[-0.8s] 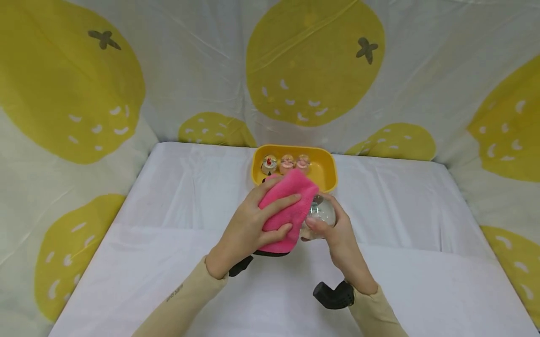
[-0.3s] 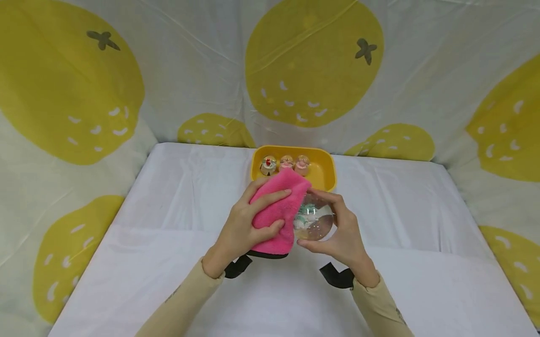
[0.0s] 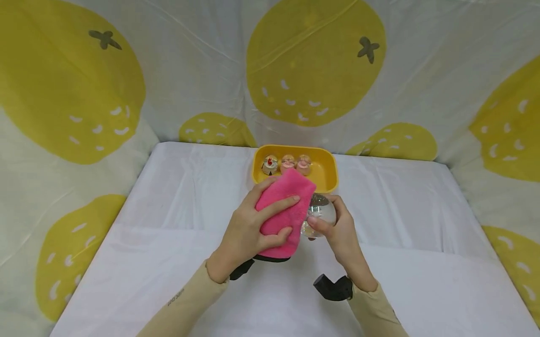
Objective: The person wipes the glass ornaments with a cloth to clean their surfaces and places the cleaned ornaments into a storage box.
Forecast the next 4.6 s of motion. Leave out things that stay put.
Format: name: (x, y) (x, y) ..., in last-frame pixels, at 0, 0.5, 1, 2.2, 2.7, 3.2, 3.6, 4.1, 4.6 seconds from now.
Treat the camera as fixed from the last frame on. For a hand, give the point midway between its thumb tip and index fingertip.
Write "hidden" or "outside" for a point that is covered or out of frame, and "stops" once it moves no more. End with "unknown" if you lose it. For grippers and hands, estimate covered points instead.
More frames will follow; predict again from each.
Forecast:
pink cleaning cloth: (282, 215) (280, 209) (274, 204) (282, 211) (271, 200) (281, 204) (276, 202) (280, 204) (271, 199)
glass snow globe with pink base: (314, 216) (313, 216) (303, 213) (314, 218) (303, 217) (316, 211) (310, 214) (315, 210) (307, 211)
left hand: (299, 214) (297, 208) (291, 200) (297, 209) (286, 195) (295, 205) (289, 200) (294, 211) (285, 197)
right hand: (318, 208) (315, 214) (311, 215) (316, 211) (309, 218) (323, 204) (314, 214) (321, 203) (313, 213)

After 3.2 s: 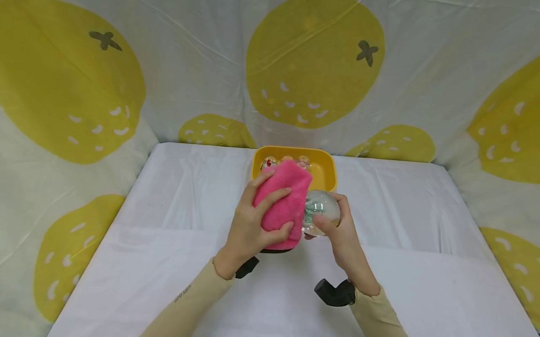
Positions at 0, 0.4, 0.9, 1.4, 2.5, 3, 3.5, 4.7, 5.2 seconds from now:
pink cleaning cloth: (280, 205) (276, 204) (280, 205) (271, 200) (278, 199) (275, 205) (276, 212) (256, 242) (263, 246)
glass snow globe with pink base: (316, 213) (309, 216) (314, 212) (307, 212) (316, 201) (320, 201) (320, 202) (329, 177) (326, 169)
left hand: (295, 207) (289, 202) (294, 213) (284, 198) (295, 209) (291, 209) (291, 214) (269, 240) (278, 246)
right hand: (322, 205) (313, 215) (320, 204) (313, 214) (323, 197) (330, 196) (331, 194) (340, 169) (335, 160)

